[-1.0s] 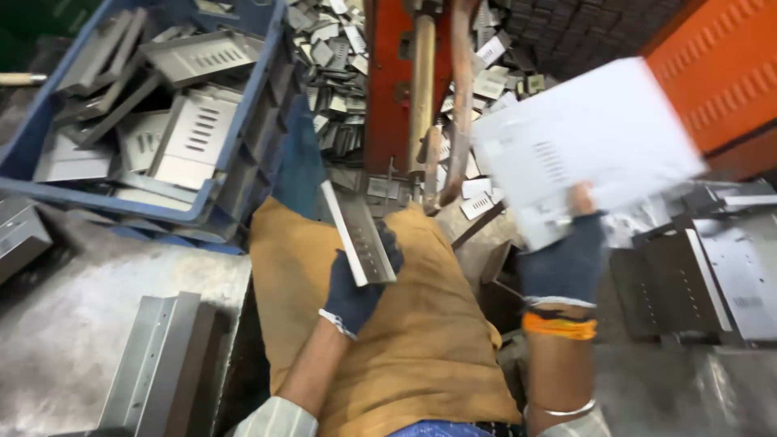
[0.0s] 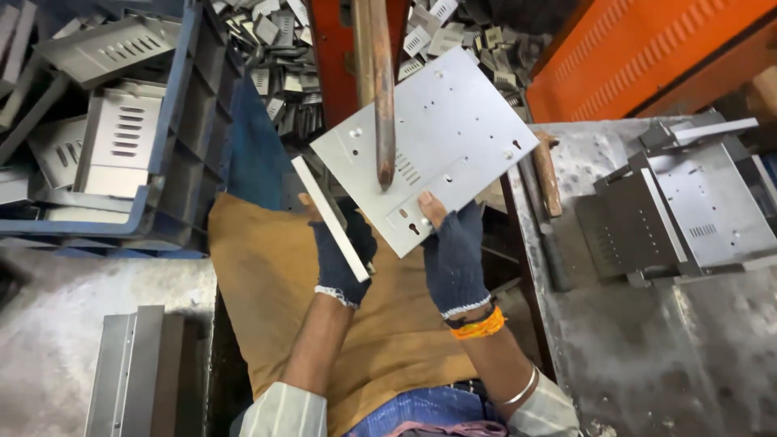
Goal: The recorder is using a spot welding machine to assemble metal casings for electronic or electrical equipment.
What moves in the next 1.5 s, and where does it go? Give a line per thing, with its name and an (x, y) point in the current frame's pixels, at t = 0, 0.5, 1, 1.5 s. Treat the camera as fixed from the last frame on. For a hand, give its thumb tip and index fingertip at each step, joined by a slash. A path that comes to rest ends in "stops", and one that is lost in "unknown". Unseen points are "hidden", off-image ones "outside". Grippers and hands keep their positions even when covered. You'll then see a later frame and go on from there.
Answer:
narrow flanged metal side panel: (331, 218) (345, 208) (352, 206) hidden
left hand: (322, 204)/(351, 205) (311, 190)/(348, 210) (317, 179)/(346, 165) (388, 237)/(328, 178)

